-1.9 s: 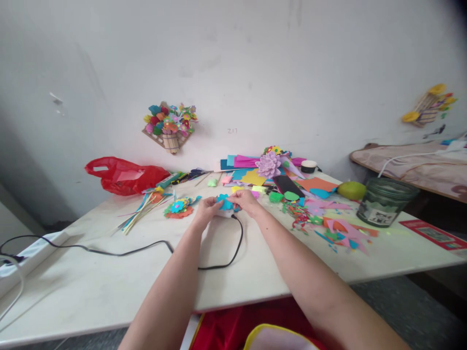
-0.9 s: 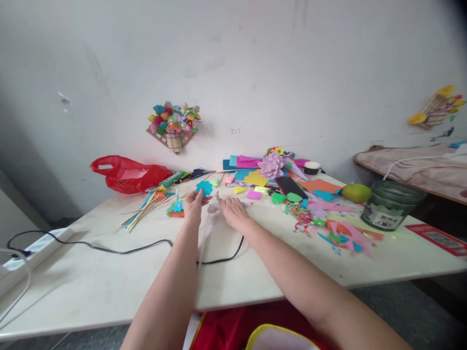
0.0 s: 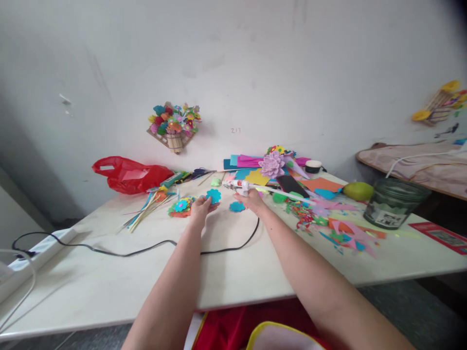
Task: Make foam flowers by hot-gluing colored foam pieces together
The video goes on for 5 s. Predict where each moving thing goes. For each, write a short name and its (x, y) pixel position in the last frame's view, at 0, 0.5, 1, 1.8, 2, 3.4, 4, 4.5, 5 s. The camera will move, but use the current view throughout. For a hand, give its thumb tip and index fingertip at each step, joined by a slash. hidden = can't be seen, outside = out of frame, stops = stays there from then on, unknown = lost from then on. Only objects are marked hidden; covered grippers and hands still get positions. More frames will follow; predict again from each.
blue foam flower: (214, 195) (216, 200) (217, 201) (217, 201) (217, 201) (218, 201) (218, 201) (216, 200) (205, 190)
white hot glue gun: (241, 187) (239, 189) (239, 190) (239, 191) (239, 191) (240, 191) (240, 190) (238, 192) (234, 198)
left hand: (214, 195)/(211, 200) (218, 201)/(214, 203) (218, 201)/(216, 204) (218, 202)/(216, 203) (218, 202)/(216, 203) (218, 201)/(216, 204) (218, 201)/(216, 204) (217, 200)/(215, 203) (204, 193)/(203, 195)
right hand: (234, 195)/(236, 197) (234, 200)/(239, 203) (232, 202)/(239, 204) (233, 202)/(238, 203) (233, 202)/(239, 204) (235, 202)/(238, 203) (233, 201)/(238, 203) (233, 204)/(238, 205) (232, 205)/(234, 199)

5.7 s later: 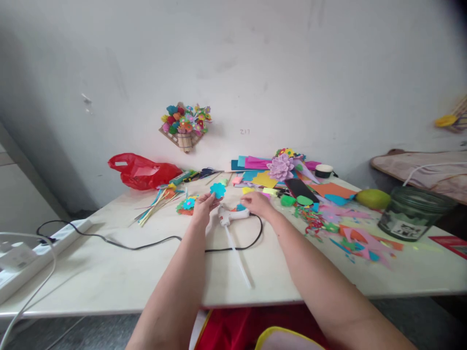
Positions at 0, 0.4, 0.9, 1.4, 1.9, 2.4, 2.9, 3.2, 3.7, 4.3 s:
blue foam flower: (217, 191) (220, 192) (223, 193) (226, 194) (231, 196) (233, 198) stops
left hand: (216, 193)/(215, 196) (218, 195)/(216, 196) (221, 195)/(219, 198) (224, 196)/(222, 199) (228, 199)/(228, 199) stops
right hand: (243, 203)/(241, 201) (259, 200)/(259, 200) (258, 198)/(258, 199) (249, 193)/(248, 193) (239, 192)/(237, 191) (237, 193)/(235, 192) (236, 194)/(233, 193) (237, 192)/(232, 191) (234, 195)/(237, 199) (235, 194)/(240, 200)

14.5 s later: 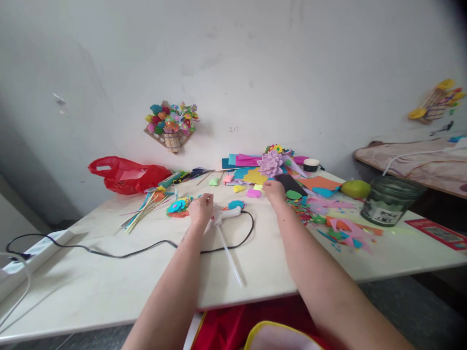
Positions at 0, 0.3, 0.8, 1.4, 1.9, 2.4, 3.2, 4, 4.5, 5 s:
small magenta packet in clear plastic: (254, 193) (254, 193) (254, 193) (253, 194) (239, 190) (216, 195) (217, 199) stops
left hand: (211, 197)/(211, 197) (222, 200)/(221, 201) (224, 201)/(224, 202) (227, 202)/(228, 202) (229, 201)/(226, 194) (220, 199)/(215, 190) (217, 202)/(218, 196) (223, 203)/(219, 201) (221, 202)/(218, 199) (222, 204)/(220, 196)
right hand: (263, 185)/(261, 183) (253, 196)/(258, 188) (256, 197)/(260, 190) (258, 193)/(256, 193) (248, 188)/(243, 189) (229, 198)/(219, 193) (224, 198)/(223, 196) (224, 202)/(223, 198) (223, 202)/(221, 197) (225, 199)/(223, 201)

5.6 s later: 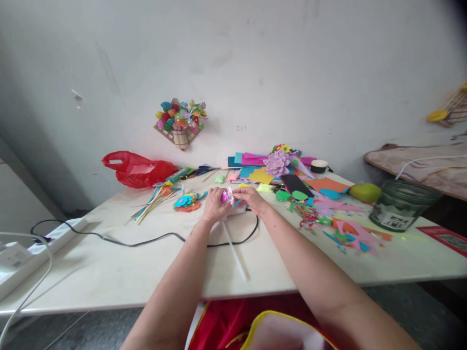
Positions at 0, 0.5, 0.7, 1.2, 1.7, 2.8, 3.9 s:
left hand: (231, 201)/(228, 195) (231, 202)/(228, 198) (230, 202)/(229, 199) (231, 203)/(231, 201) (233, 199)/(233, 194) (226, 192)/(226, 194) (227, 196)/(228, 197)

